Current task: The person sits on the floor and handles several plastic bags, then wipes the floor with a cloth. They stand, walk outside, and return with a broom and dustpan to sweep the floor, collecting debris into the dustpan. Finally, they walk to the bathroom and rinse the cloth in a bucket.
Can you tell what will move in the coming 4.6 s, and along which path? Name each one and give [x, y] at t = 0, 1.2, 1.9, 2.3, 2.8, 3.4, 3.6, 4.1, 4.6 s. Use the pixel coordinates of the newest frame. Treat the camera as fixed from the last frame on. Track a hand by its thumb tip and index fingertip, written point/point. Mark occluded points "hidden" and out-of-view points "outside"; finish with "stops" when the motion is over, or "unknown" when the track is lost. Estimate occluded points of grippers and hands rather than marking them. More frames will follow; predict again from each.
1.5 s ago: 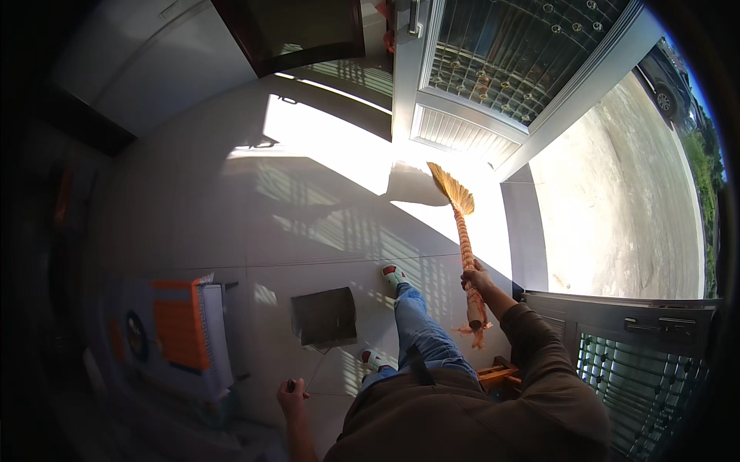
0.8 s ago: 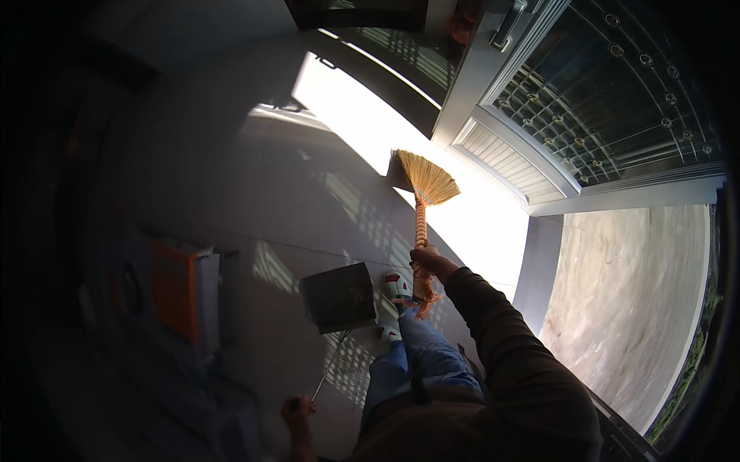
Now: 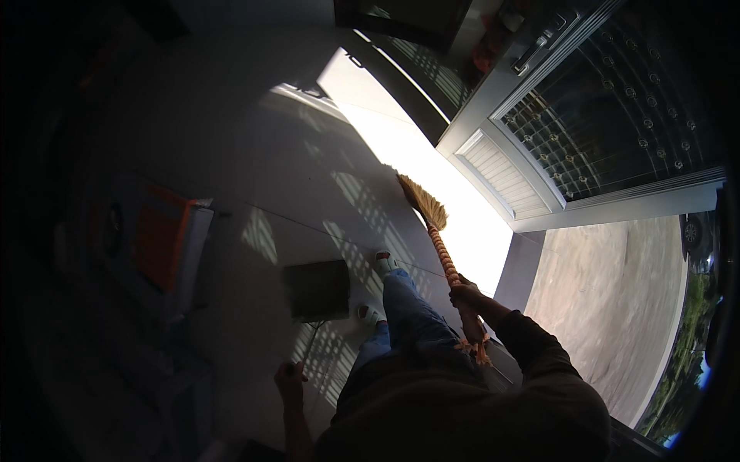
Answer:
straw broom with orange handle: [439, 246] [420, 139] [454, 179] [408, 182] [422, 100] [352, 138] [334, 181] [357, 271] [381, 248]
long-handled metal dustpan: [317, 290] [332, 210] [333, 216] [319, 226] [316, 239] [304, 260] [303, 282] [291, 336] [301, 346]
left hand: [299, 364]/[298, 373] [298, 302]/[301, 315] [301, 297]/[299, 306] [298, 306]/[297, 316] [303, 333]/[303, 345] [296, 353]/[307, 359] [305, 374]/[308, 382] [306, 396]/[308, 403] [298, 400]/[298, 407]
right hand: [452, 285]/[451, 276] [421, 154]/[423, 154] [472, 225]/[473, 218] [445, 211]/[440, 207] [432, 123]/[431, 118] [365, 165]/[364, 158] [360, 210]/[355, 199] [394, 288]/[400, 288] [447, 288]/[436, 266]

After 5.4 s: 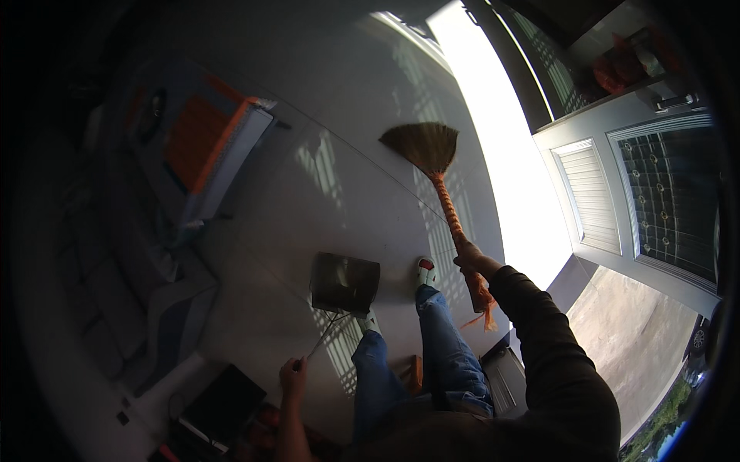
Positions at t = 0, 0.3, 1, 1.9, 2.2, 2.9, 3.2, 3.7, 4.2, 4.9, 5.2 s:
straw broom with orange handle: [445, 201] [429, 272] [467, 299] [453, 274] [422, 325] [483, 300] [404, 318] [343, 373] [375, 339] [352, 372] [358, 385]
long-handled metal dustpan: [345, 284] [334, 299] [345, 303] [349, 303] [347, 309] [345, 306] [338, 310] [326, 321] [311, 330] [303, 329] [303, 334]
left hand: [304, 360]/[299, 369] [302, 355]/[299, 362] [313, 342]/[303, 347] [316, 346]/[306, 347] [319, 346]/[309, 345] [317, 341]/[307, 341] [323, 337]/[314, 336] [324, 342]/[316, 340] [300, 353]/[294, 354] [301, 351]/[295, 350] [289, 362]/[284, 363]
right hand: [456, 263]/[459, 239] [443, 336]/[447, 317] [488, 375]/[491, 347] [448, 329]/[455, 312] [425, 384]/[434, 360] [470, 333]/[477, 315] [398, 372]/[411, 349] [381, 443]/[384, 418] [400, 400]/[405, 373] [385, 422]/[384, 406] [392, 452]/[394, 427]

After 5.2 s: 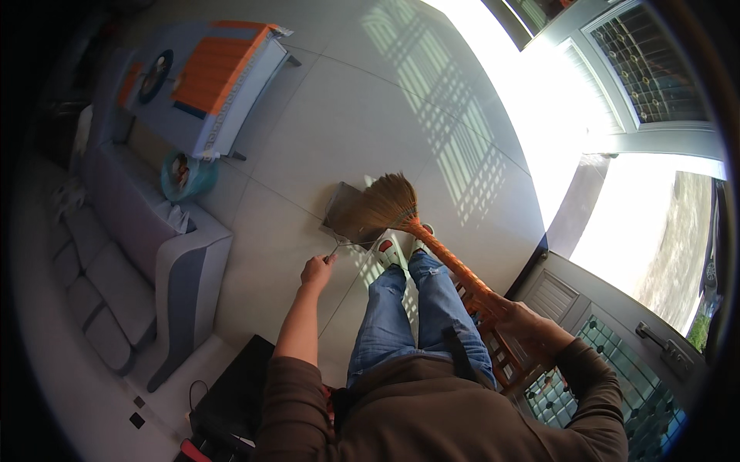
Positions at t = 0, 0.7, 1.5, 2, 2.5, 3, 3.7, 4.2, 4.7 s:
straw broom with orange handle: [432, 244] [398, 243] [500, 245] [602, 262] [558, 209] [418, 194] [561, 102] [611, 151] [617, 117]
long-handled metal dustpan: [350, 216] [311, 253] [347, 241] [478, 178] [476, 155] [372, 119] [476, 35] outside outside
left hand: [336, 255]/[328, 265] [251, 322]/[258, 336] [263, 297]/[265, 315] [364, 246]/[365, 271] [358, 225]/[366, 256] [246, 191]/[256, 220] outside/[390, 10] outside outside
right hand: [495, 329]/[488, 293] [447, 318]/[437, 293] [528, 274]/[518, 274] [600, 254]/[600, 256] [557, 274]/[555, 255] [442, 223]/[437, 221] [586, 141]/[581, 138] [608, 155]/[601, 152] [626, 128]/[617, 126]

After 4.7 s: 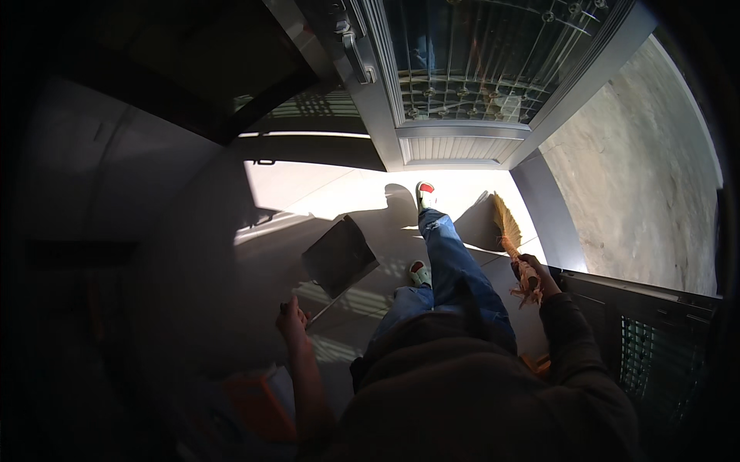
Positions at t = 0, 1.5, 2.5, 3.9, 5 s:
straw broom with orange handle: [513, 251] [410, 162] [567, 197] [619, 156] [650, 307]
long-handled metal dustpan: [340, 256] [379, 242] [474, 207] [615, 170] [665, 202]
gray door with decorative glass panel: [474, 72] [482, 71] [488, 40] [488, 40] hidden
left hand: [292, 297]/[293, 313] [317, 306]/[323, 321] [412, 245]/[405, 254] [598, 164]/[594, 166] [663, 168]/[662, 168]
right hand: [528, 260]/[520, 256] [437, 170]/[433, 169] [559, 220]/[554, 219] [620, 171]/[617, 166] [645, 302]/[643, 304]

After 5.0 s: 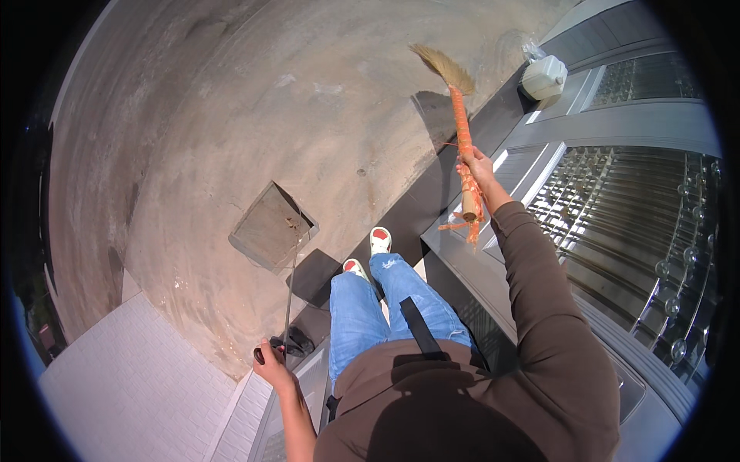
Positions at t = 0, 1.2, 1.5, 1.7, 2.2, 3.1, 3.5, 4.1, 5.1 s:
straw broom with orange handle: [461, 125] [517, 53] [546, 40] [560, 36] [561, 28] [559, 57] [564, 58] [560, 65] [573, 55]
long-handled metal dustpan: [273, 228] outside outside [505, 7] [519, 36] [524, 38] [526, 40] stops
left hand: [260, 340]/[271, 356] outside outside outside [541, 20]/[544, 24] [555, 29]/[557, 33] [555, 34]/[559, 33] [560, 25]/[547, 36] [534, 24]/[534, 27]
right hand: [462, 155]/[462, 151] [538, 41]/[531, 39] [568, 33]/[566, 41] [581, 29]/[579, 35] [586, 16]/[581, 22] [607, 92]/[601, 88] [601, 71]/[600, 80] [597, 82]/[592, 90] [610, 74]/[609, 77]

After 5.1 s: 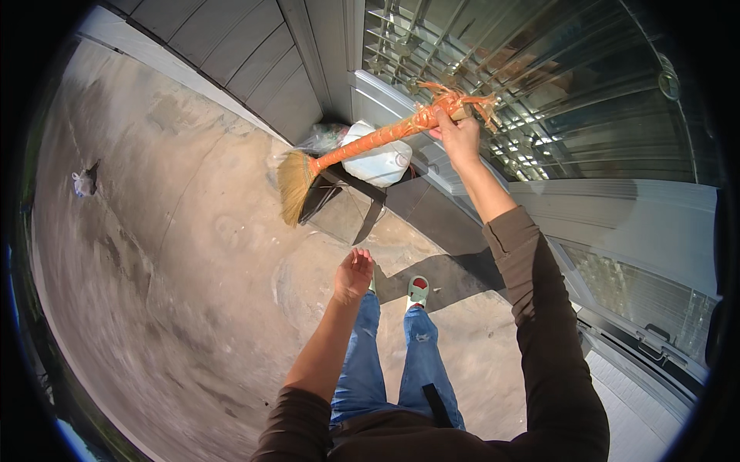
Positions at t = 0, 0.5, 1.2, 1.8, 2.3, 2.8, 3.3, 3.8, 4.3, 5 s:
straw broom with orange handle: [361, 144] [342, 124] [344, 130] [344, 130] hidden hidden hidden hidden hidden hidden
left hand: [351, 250]/[356, 249] [339, 253]/[343, 251] [416, 266]/[422, 264] [591, 366]/[589, 366] [618, 372]/[616, 368] [651, 327]/[650, 324] [670, 278]/[668, 282] [681, 226]/[680, 226] [680, 209]/[675, 204] [661, 191]/[657, 190]
right hand: [437, 108]/[437, 108] [391, 82]/[405, 84] [475, 283]/[480, 267] [570, 404]/[569, 401] [586, 404]/[583, 403] [626, 365]/[624, 363] [652, 308]/[650, 305] [671, 249]/[670, 246] [670, 199]/[668, 196] [655, 146]/[653, 145]

